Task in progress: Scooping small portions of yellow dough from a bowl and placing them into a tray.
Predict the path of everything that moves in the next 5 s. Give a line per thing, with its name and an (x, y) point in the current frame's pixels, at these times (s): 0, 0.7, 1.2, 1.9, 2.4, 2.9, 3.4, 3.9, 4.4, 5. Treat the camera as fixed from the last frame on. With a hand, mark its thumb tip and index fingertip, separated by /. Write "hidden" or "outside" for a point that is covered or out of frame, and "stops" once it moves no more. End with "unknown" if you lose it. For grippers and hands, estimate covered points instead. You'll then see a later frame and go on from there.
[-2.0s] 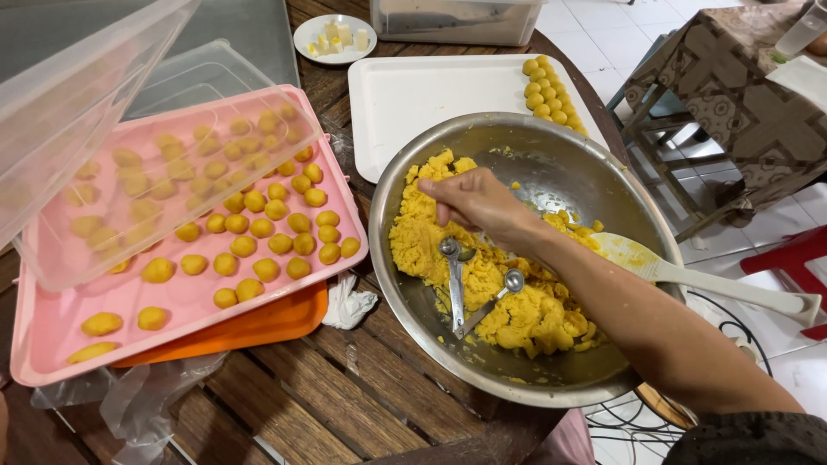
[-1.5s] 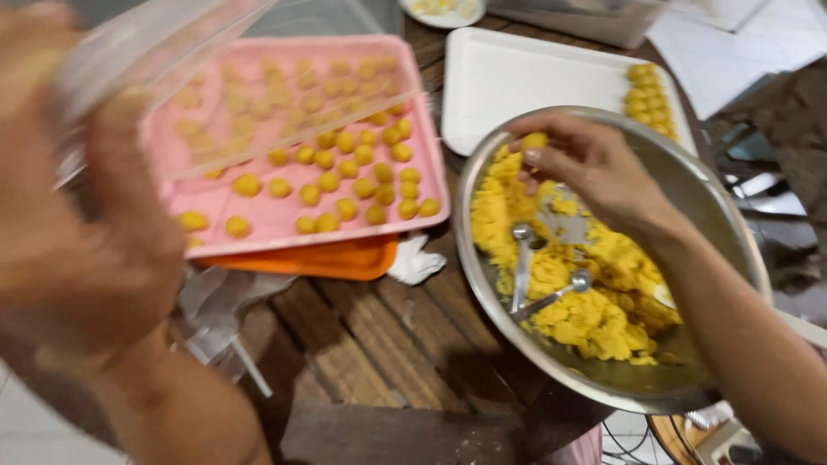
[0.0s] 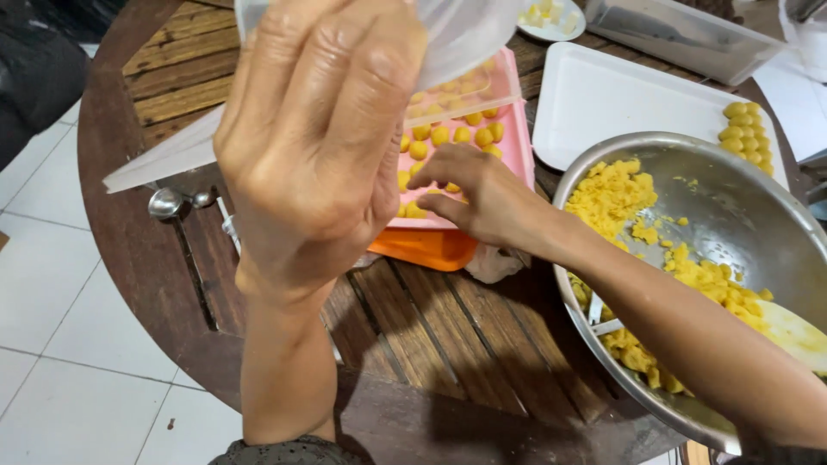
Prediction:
clear plastic lid: (233, 116) (368, 140) (362, 141) (380, 179) (379, 158) (374, 166) stops
metal measuring spoon set: (602, 318) (602, 318) (602, 318) (602, 318) (602, 318) (602, 318) (631, 297) (630, 270) (664, 266) (668, 255)
left hand: (407, 78)/(418, 37) (417, 254)/(421, 247) (241, 152)/(213, 121) (243, 112)/(256, 97) (250, 85)/(245, 74) (430, 123)/(438, 105) (621, 336)/(618, 317) (619, 310)/(616, 302) (652, 285)/(644, 288) (664, 262)/(667, 270)
right hand: (415, 203)/(410, 191) (571, 185)/(563, 179) (568, 185)/(560, 178) (584, 181)/(572, 176) (600, 177)/(587, 172) (688, 244)/(673, 226) (689, 322)/(655, 289) (678, 314)/(660, 291) (714, 254)/(716, 241) (725, 253)/(709, 221)

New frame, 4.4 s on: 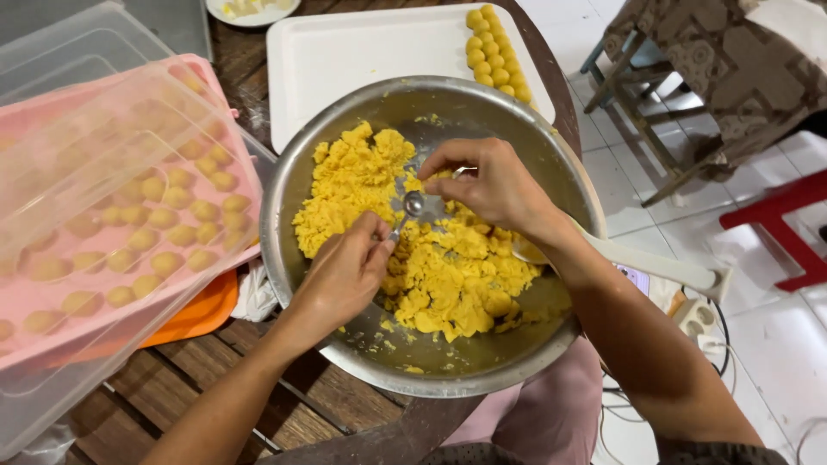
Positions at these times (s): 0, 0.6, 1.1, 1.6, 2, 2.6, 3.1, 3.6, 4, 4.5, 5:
metal measuring spoon set: (402, 221) (387, 214) (376, 211) (382, 199) (383, 206) (371, 190) (376, 199) (370, 198) (380, 201) (386, 201) (396, 211)
small portion of yellow dough: hidden (407, 188) (389, 183) (398, 173) (393, 182) (384, 158) (389, 168) (384, 171) (398, 170) (409, 176) (419, 183)
left hand: (387, 249)/(388, 254) (376, 226)/(387, 231) (366, 219)/(380, 222) (367, 215)/(377, 215) (368, 219)/(380, 218) (357, 210)/(367, 209) (360, 217)/(371, 217) (348, 212)/(365, 211) (361, 216)/(377, 217) (365, 217)/(381, 218) (373, 222)/(389, 226)
right hand: (426, 194)/(418, 181) (417, 194)/(387, 171) (398, 177)/(369, 169) (394, 149)/(374, 146) (388, 165)/(371, 161) (423, 239)/(414, 232) (431, 171)/(424, 161) (386, 181)/(373, 176) (377, 167)/(362, 156) (408, 128)/(367, 157) (409, 120)/(383, 199)

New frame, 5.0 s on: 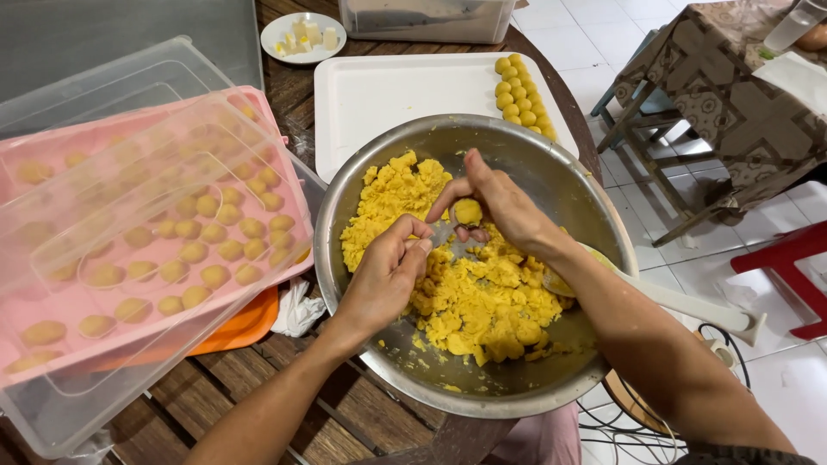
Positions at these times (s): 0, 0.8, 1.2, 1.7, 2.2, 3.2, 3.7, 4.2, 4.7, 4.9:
right hand: (462, 153)/(428, 224) (431, 184)/(434, 226) (438, 180)/(433, 231) (444, 182)/(433, 220) (435, 195)/(437, 219) (466, 170)/(453, 187) (460, 251)/(462, 257) (468, 186)/(466, 175) (461, 195)/(457, 190) (465, 173)/(464, 177)

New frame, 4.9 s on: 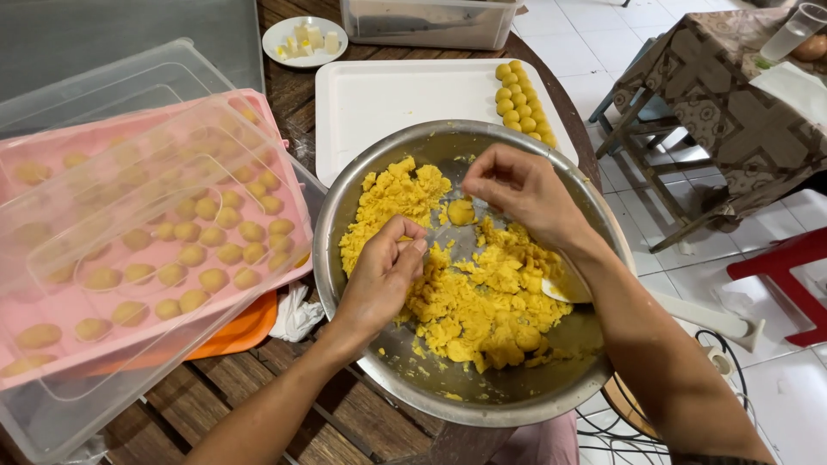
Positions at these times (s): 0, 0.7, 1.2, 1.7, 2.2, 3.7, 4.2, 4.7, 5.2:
metal measuring spoon set: (437, 234) (451, 247) (453, 246) (443, 251) (443, 254) (450, 248) (447, 248) (439, 246) (445, 243)
small portion of yellow dough: (460, 212) (475, 230) (481, 231) hidden hidden (471, 231) (468, 227) (465, 223) (473, 219)
left hand: (418, 244)/(431, 245) (430, 257)/(444, 262) (432, 259)/(447, 264) (426, 256)/(440, 261) (428, 255)/(443, 259) (429, 256)/(443, 261) (427, 253)/(441, 256) stops
right hand: (467, 181)/(466, 185) (458, 177)/(455, 247) (464, 165)/(451, 249) (442, 203)/(443, 246) (436, 223)/(452, 245) (446, 190)/(441, 239) (443, 212)/(440, 236) (457, 193)/(433, 221) (478, 168)/(433, 200)

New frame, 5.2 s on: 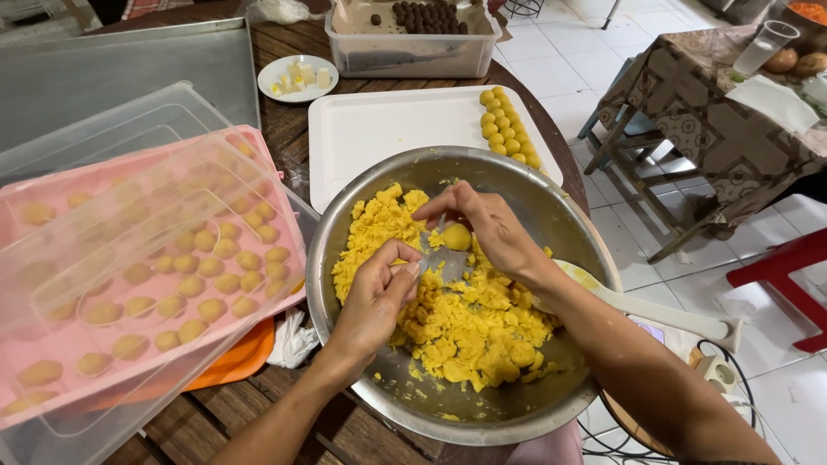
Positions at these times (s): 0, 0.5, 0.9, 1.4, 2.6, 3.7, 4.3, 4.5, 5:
right hand: (458, 187)/(418, 220) (451, 192)/(422, 227) (431, 216)/(419, 246) (439, 209)/(415, 233) (447, 247)/(424, 239) (442, 238)/(426, 240) stops

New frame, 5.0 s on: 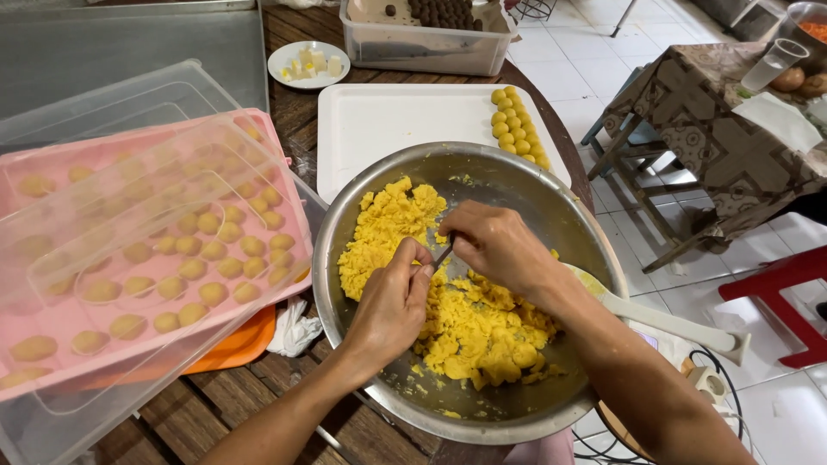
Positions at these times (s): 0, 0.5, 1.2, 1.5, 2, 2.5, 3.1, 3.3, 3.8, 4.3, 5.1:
metal measuring spoon set: (442, 254) (443, 247) (443, 250) (443, 244) (443, 252) (442, 250) (444, 248) (441, 243) (444, 259) (465, 277) (472, 286)
small portion of yellow dough: hidden hidden hidden hidden (474, 220) (479, 216) (485, 212) (479, 198) (469, 217) (480, 209) (486, 180)
left hand: (423, 274)/(434, 276) (418, 268)/(430, 269) (421, 272)/(432, 272) (417, 270)/(429, 270) (422, 269)/(433, 270) (419, 269)/(430, 270) (421, 270)/(430, 271) (414, 265)/(428, 264) (416, 266)/(431, 269) (439, 286)/(448, 291) (445, 290)/(454, 302)
right hand: (455, 237)/(439, 235) (460, 217)/(443, 211) (457, 231)/(442, 226) (464, 217)/(445, 214) (457, 231)/(443, 226) (464, 217)/(446, 221) (480, 204)/(461, 201) (482, 207)/(461, 192) (458, 223)/(445, 219) (468, 186)/(458, 204) (462, 192)/(457, 176)

